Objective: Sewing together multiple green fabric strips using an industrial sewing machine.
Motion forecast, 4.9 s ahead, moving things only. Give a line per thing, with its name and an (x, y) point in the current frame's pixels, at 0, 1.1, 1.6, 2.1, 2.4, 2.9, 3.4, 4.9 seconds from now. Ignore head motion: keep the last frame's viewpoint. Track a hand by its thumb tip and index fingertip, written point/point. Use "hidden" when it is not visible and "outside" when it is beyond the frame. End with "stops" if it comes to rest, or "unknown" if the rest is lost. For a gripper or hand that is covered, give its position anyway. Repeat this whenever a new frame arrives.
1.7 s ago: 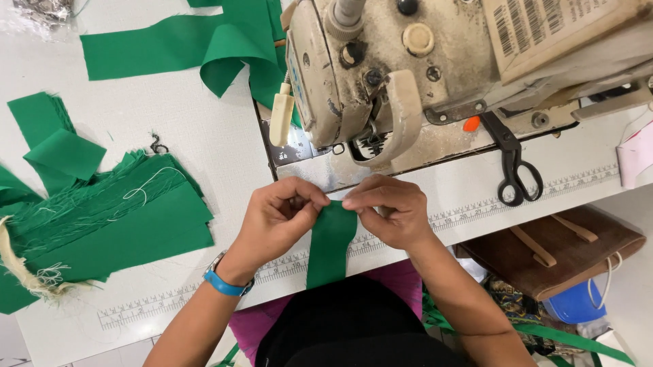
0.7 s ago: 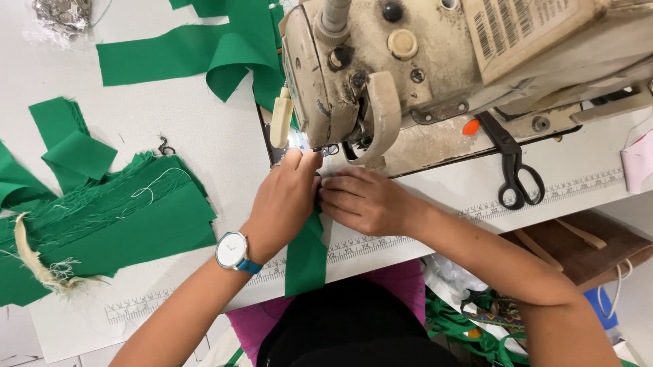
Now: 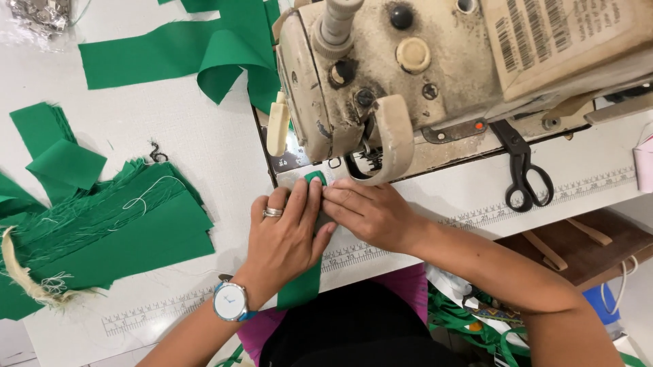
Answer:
green fabric strip: (302, 273) (263, 249) (261, 241) (262, 233) (256, 233) (255, 217) (257, 202) (204, 70)
left hand: (335, 224)/(319, 179) (318, 198)/(309, 154) (312, 191)/(307, 155) (304, 190)/(310, 164) (296, 182)/(306, 161) (284, 169)/(295, 149) (276, 158)/(277, 160) (329, 196)/(324, 181)
right hand: (329, 209)/(319, 202) (337, 190)/(310, 174) (329, 184)/(312, 170) (329, 189)/(312, 169) (333, 184)/(311, 163) (331, 183)/(319, 168) (349, 174)/(337, 156) (343, 194)/(341, 188)

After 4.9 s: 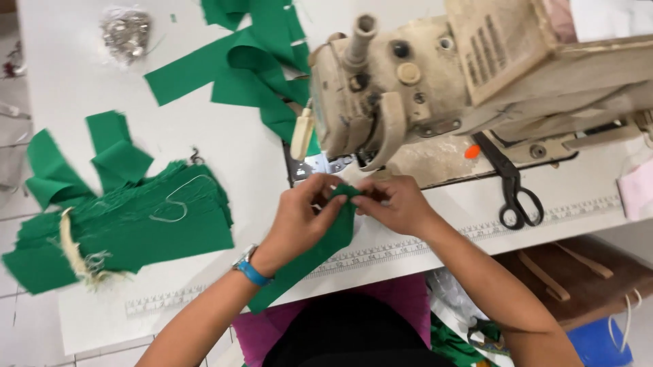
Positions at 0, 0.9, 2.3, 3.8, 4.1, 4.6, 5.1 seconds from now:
green fabric strip: (314, 250) (317, 243) (309, 248) (266, 234) (264, 211) (263, 205) (261, 206)
left hand: (342, 197)/(338, 184) (331, 193)/(334, 187) (335, 200)/(338, 192) (333, 193)/(327, 181) (336, 197)/(336, 169) (357, 215)/(327, 170) (354, 214)/(332, 170)
right hand: (354, 199)/(352, 194) (365, 199)/(349, 181) (360, 193)/(352, 185) (336, 202)/(334, 200) (340, 205)/(334, 198) (345, 202)/(334, 183) (346, 202)/(332, 180)

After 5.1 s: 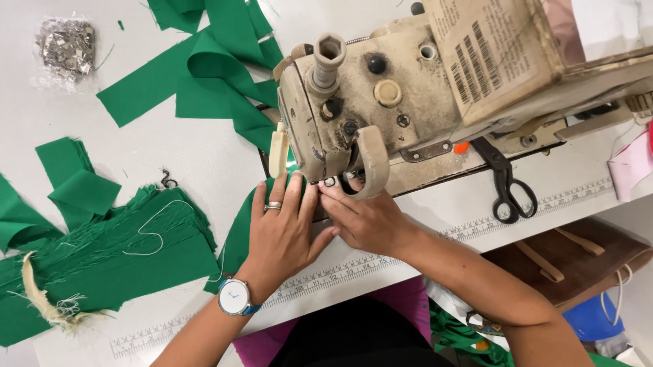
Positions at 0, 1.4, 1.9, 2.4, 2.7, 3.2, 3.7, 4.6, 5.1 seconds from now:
green fabric strip: (240, 229) (237, 214) (223, 144) stops
green fabric strip: hidden hidden hidden (165, 270) (273, 277) (300, 257) (303, 248) (307, 259) (294, 263)
left hand: (339, 229)/(312, 183) (294, 190)/(288, 179) (189, 247)/(175, 238) (191, 254)/(190, 256) (325, 237)/(319, 214) (314, 211)/(321, 207) (314, 208)/(318, 201) (324, 226)/(327, 216) (300, 198)/(299, 186)
right hand: (330, 217)/(313, 195) (344, 201)/(330, 183) (339, 204)/(326, 189) (335, 215)/(325, 201) (345, 232)/(341, 218) (346, 211)/(334, 202) (345, 203)/(336, 191) (352, 218)/(344, 221) (334, 217)/(321, 219)

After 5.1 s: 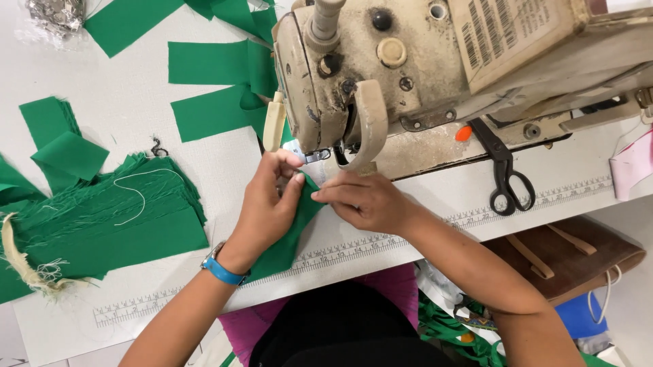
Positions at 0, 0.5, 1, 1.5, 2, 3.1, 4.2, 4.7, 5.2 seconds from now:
green fabric strip: (286, 240) (268, 237) (252, 196) (252, 199) (249, 192) (265, 134) (223, 117) stops
green fabric strip: hidden hidden hidden hidden hidden hidden (266, 248) (310, 221) (310, 223)
left hand: (296, 174)/(296, 162) (311, 178)/(307, 178) (326, 203)/(311, 164) (344, 210)/(305, 157) (328, 198)/(311, 160) (274, 170)/(278, 153) (238, 226)/(236, 221) (300, 181)/(302, 175) (311, 196)/(312, 189)
right hand: (329, 196)/(316, 196) (318, 201)/(311, 200) (329, 193)/(314, 182) (331, 194)/(312, 172) (335, 183)/(311, 162) (342, 180)/(325, 160) (287, 248)/(265, 203) (337, 184)/(326, 176) (327, 185)/(315, 172)

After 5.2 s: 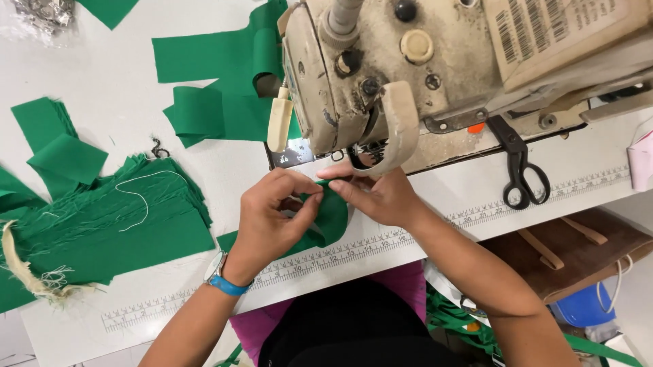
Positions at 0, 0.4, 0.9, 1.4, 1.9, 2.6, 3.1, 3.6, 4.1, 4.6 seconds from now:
green fabric strip: (318, 224) (314, 224) (315, 224) (314, 225) (295, 224) (273, 220) (265, 199) (265, 201) (265, 192) (260, 163)
left hand: (320, 196)/(320, 189) (306, 189)/(309, 178) (305, 186)/(311, 178) (310, 195)/(314, 192) (289, 179)/(288, 157) (317, 189)/(320, 177) (332, 195)/(312, 153) (335, 199)/(314, 153) (321, 192)/(316, 161) (306, 170)/(303, 137)
right hand: (335, 184)/(322, 171) (332, 180)/(324, 172) (336, 182)/(327, 172) (344, 200)/(337, 197) (327, 200)/(316, 200) (323, 206)/(319, 205) (339, 188)/(319, 174) (340, 188)/(322, 174) (347, 183)/(318, 163) (350, 179)/(322, 163)

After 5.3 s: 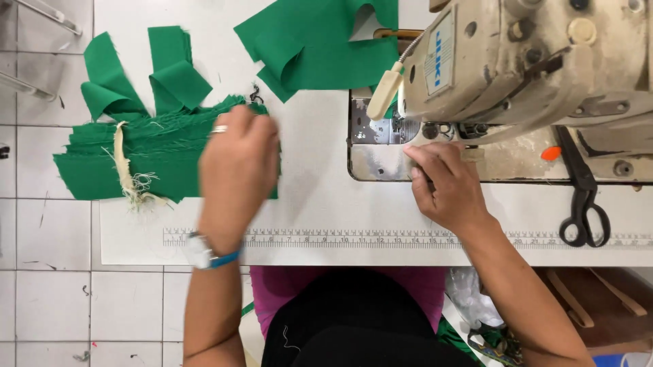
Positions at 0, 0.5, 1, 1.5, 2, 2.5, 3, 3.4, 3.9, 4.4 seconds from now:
green fabric strip: hidden (234, 171) (400, 216) (414, 206) (409, 204) (410, 203) (406, 206) (397, 207) (354, 203) (327, 171)
left hand: (269, 137)/(269, 135) (252, 155)/(257, 153) (392, 175)/(394, 172) (389, 169)/(397, 163) (392, 164)/(397, 156) (388, 165)/(396, 161) (385, 168)/(395, 169) (374, 172)/(383, 164) (365, 178)/(375, 151) (382, 173)/(387, 166)
right hand: (416, 168)/(405, 149) (413, 167)/(404, 151) (415, 179)/(414, 169) (424, 168)/(421, 156) (422, 165)/(420, 153) (425, 165)/(419, 155) (428, 179)/(418, 175) (409, 193)/(396, 191) (369, 208)/(364, 207) (390, 191)/(386, 194)

